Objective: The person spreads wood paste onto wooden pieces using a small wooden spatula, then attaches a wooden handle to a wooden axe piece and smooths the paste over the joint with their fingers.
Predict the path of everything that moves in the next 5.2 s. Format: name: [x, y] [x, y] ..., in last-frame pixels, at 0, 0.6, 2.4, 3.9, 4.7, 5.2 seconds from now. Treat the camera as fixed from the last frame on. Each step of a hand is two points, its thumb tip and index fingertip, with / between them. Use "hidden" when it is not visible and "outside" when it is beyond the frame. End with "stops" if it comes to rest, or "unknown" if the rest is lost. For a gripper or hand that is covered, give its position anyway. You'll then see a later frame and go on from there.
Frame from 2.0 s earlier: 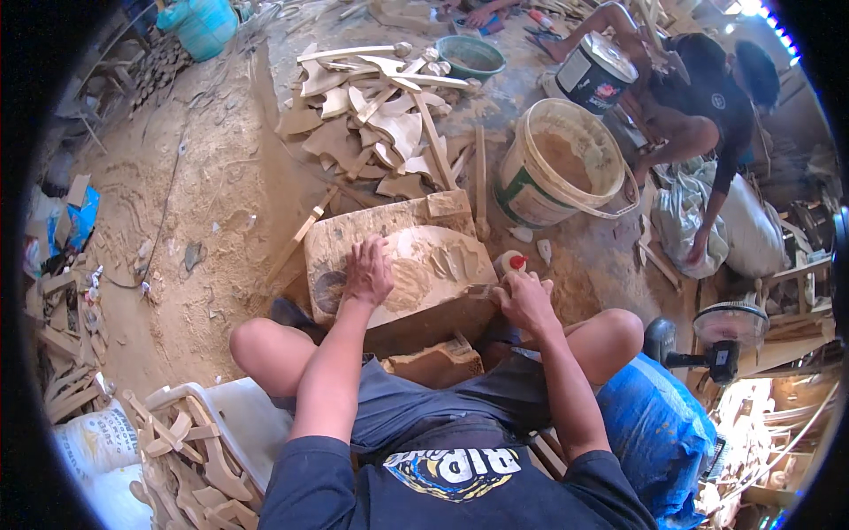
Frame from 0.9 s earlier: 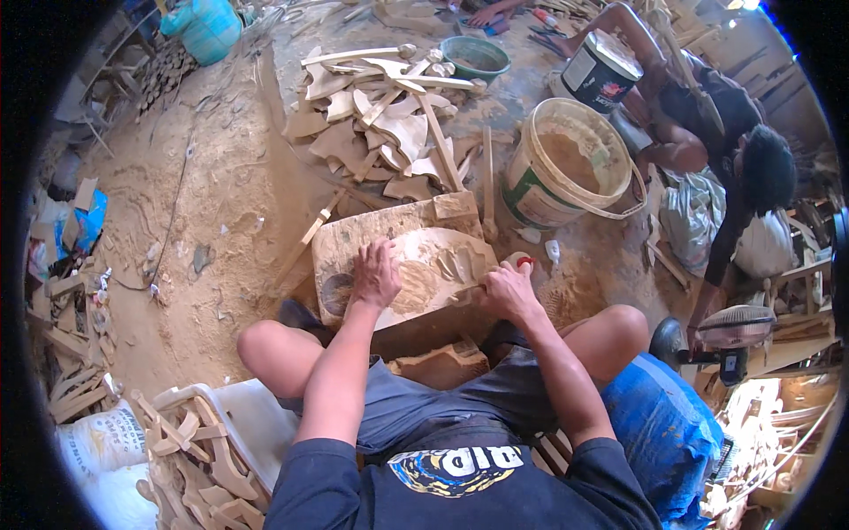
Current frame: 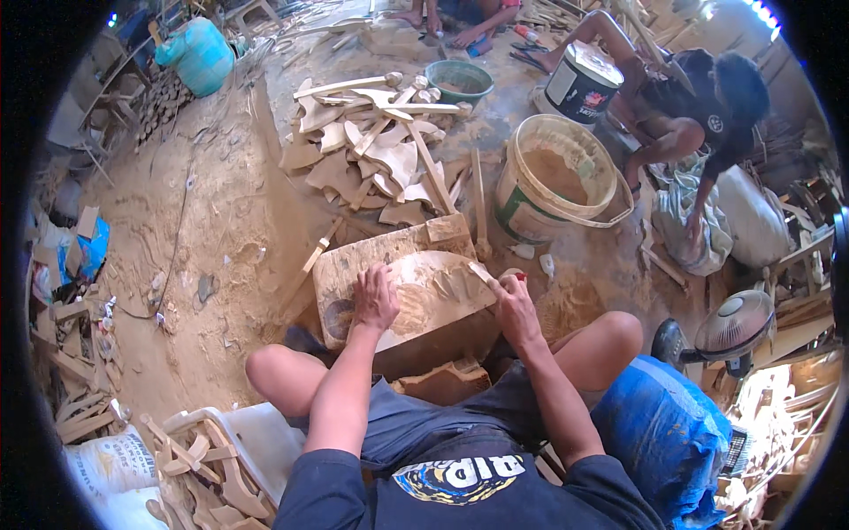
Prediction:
small wooden spatula: [487, 280] [486, 305] [499, 267] [528, 280] [403, 192] [403, 250]
wooden axe with handle: hidden hidden hidden outside [304, 256] [359, 276]
left hand: [394, 285]/[390, 269] [393, 284]/[391, 268] [247, 509]/[244, 511] outside [306, 233]/[306, 245] [378, 274]/[376, 280]
right hand: [503, 298]/[493, 278] [500, 332]/[493, 307] [508, 294]/[499, 282] [518, 301]/[519, 289] [439, 227]/[422, 177] [424, 271]/[410, 241]

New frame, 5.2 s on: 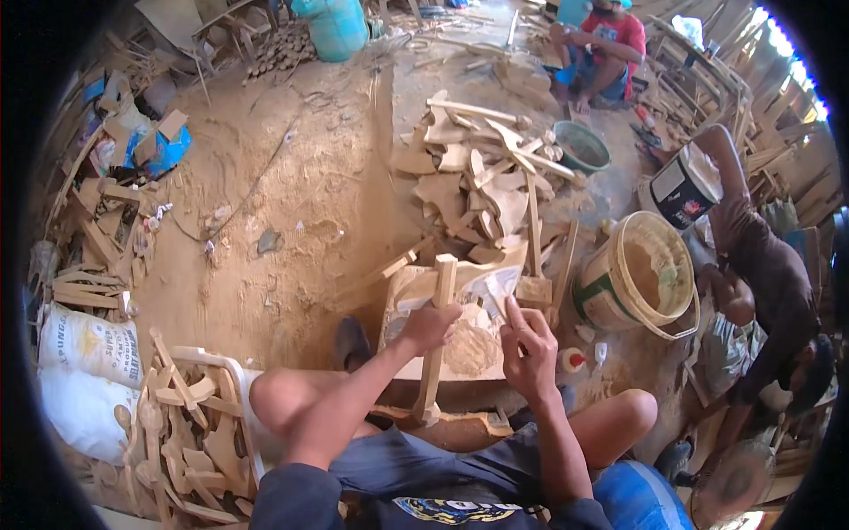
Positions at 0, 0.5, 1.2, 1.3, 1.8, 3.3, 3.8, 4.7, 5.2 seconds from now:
small wooden spatula: [501, 302] [511, 306] [463, 312] [462, 312] [465, 319] [476, 317] [500, 290] [495, 306] [476, 296]
left hand: [459, 310]/[454, 315] [447, 320]/[446, 332] [453, 331]/[453, 338] [453, 331]/[454, 338] [455, 335]/[460, 336] [462, 334]/[464, 329] [453, 330]/[449, 336] [457, 335]/[448, 338] [458, 332]/[445, 329]
right hand: [512, 328]/[512, 297] [518, 332]/[520, 301] [471, 340]/[472, 312] [472, 340]/[473, 313] [473, 349]/[475, 320] [490, 342]/[492, 316] [512, 318]/[512, 296] [516, 325]/[505, 304] [500, 320]/[483, 295]

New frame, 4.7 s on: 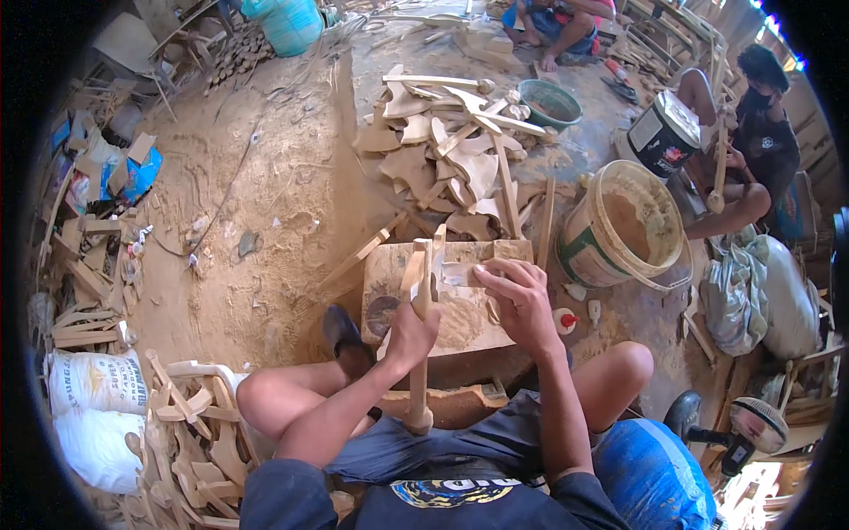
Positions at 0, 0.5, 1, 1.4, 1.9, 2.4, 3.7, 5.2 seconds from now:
small wooden spatula: [467, 276] [449, 268] [457, 264] [448, 284] [453, 267] [449, 267] [451, 258] [448, 270]
right hand: [491, 293]/[476, 272] [477, 289]/[455, 266] [486, 288]/[465, 262] [487, 303]/[460, 280] [485, 282]/[464, 263] [483, 283]/[461, 264] [472, 268]/[460, 258] [478, 296]/[458, 274]

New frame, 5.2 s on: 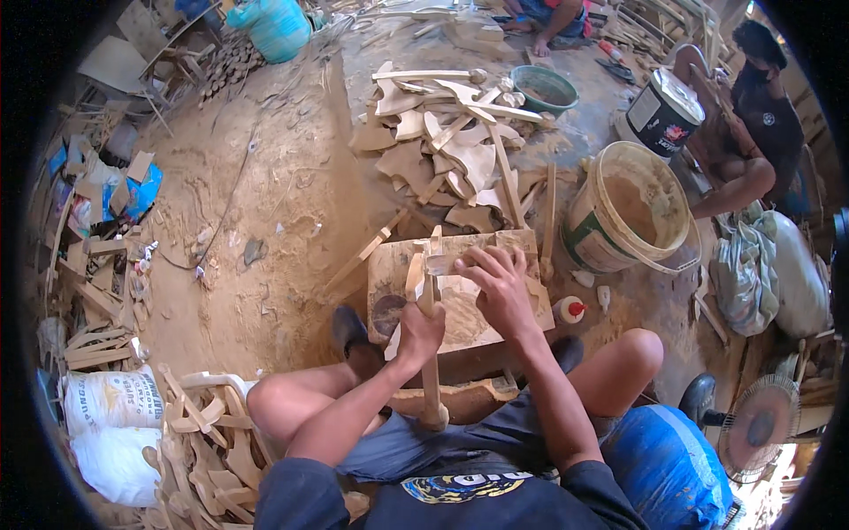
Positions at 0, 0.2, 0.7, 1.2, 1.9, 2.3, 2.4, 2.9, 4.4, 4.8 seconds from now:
small wooden spatula: [448, 265] [445, 281] [436, 281] [446, 272] [444, 286] [472, 256] [462, 264] [457, 281] [511, 329] [470, 335]
wooden axe with handle: [426, 289] [418, 293] [416, 292] [427, 292] [418, 293] [416, 283] [422, 283] [427, 282] [358, 230] [338, 220]
left hand: [440, 306]/[436, 311] [432, 307]/[430, 314] [429, 310]/[430, 308] [438, 312]/[435, 307] [435, 311]/[428, 314] [443, 306]/[433, 309] [449, 310]/[438, 312] [451, 311]/[443, 312] [291, 213]/[369, 210] [273, 215]/[348, 198]
right hand: [481, 289]/[459, 269] [475, 298]/[452, 280] [466, 300]/[451, 285] [471, 306]/[452, 279] [476, 317]/[457, 292] [495, 285]/[485, 259] [489, 293]/[475, 264] [483, 305]/[470, 280] [519, 344]/[520, 336] [472, 350]/[486, 331]

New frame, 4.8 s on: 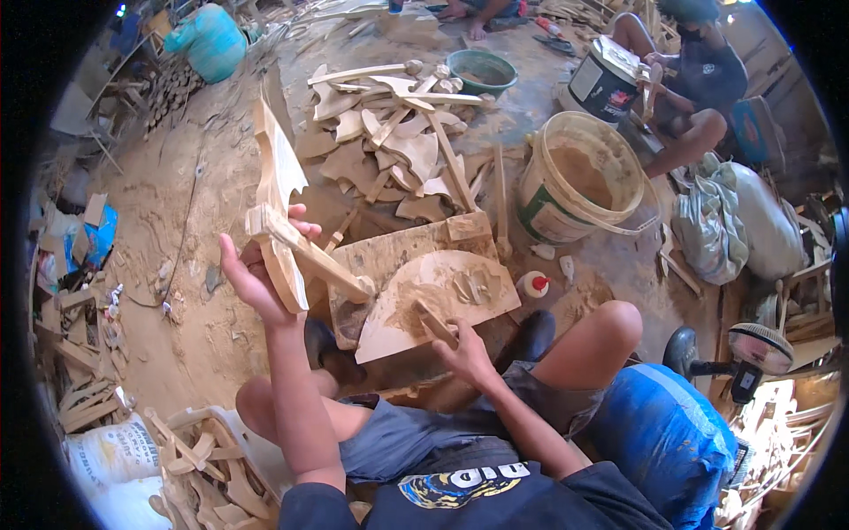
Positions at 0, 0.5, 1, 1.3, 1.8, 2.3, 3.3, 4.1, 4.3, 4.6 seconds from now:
small wooden spatula: [436, 326] [436, 323] [439, 326] [439, 326] [439, 326] [439, 326] [439, 326] [439, 326] [431, 319] [459, 318]
wooden axe with handle: [284, 232] [285, 231] [272, 241] [282, 232] [273, 250] [266, 243] [285, 234] [269, 217] [274, 196] [318, 201]
left hand: [220, 239]/[290, 209] [226, 232]/[285, 214] [213, 242]/[262, 221] [228, 230]/[270, 211] [230, 251]/[255, 222] [229, 249]/[260, 221] [243, 225]/[281, 207] [223, 222]/[285, 202] [286, 225]/[302, 212] [345, 228]/[337, 231]
right hand: [442, 340]/[452, 320] [447, 339]/[468, 323] [582, 173]/[583, 177] [581, 187]/[582, 183] [567, 190]/[566, 183] [557, 192]/[558, 188] [488, 271]/[478, 270] [499, 266]/[500, 259] [445, 345]/[450, 324] [469, 349]/[471, 320]

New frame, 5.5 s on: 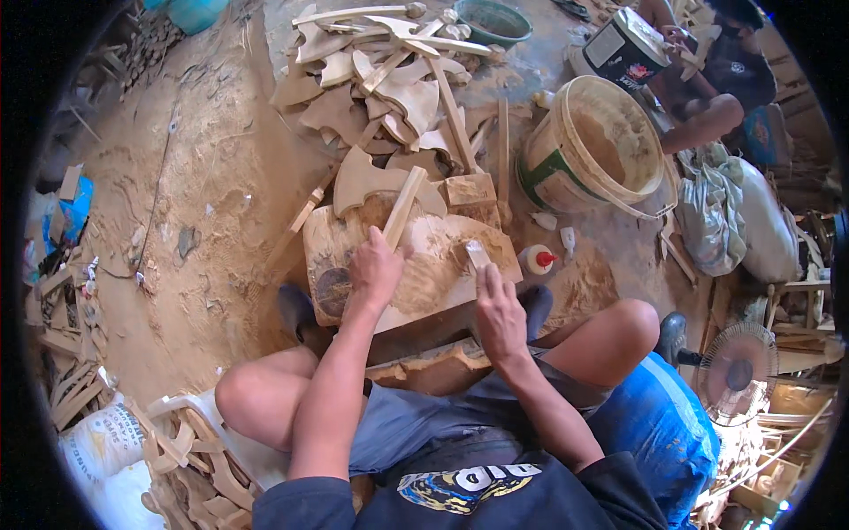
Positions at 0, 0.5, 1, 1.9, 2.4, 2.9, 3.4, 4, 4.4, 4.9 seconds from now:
small wooden spatula: [479, 260] [472, 260] [486, 255] [473, 291] [478, 286] [490, 280] [485, 253] [501, 269] [489, 294] [517, 253]
right hand: [489, 302]/[490, 270] [485, 304]/[483, 272] [496, 298]/[489, 263] [489, 322]/[484, 289] [487, 325]/[485, 291] [494, 289]/[483, 283] [486, 293]/[491, 260] [498, 284]/[490, 279] [487, 309]/[479, 310] [520, 292]/[528, 269]

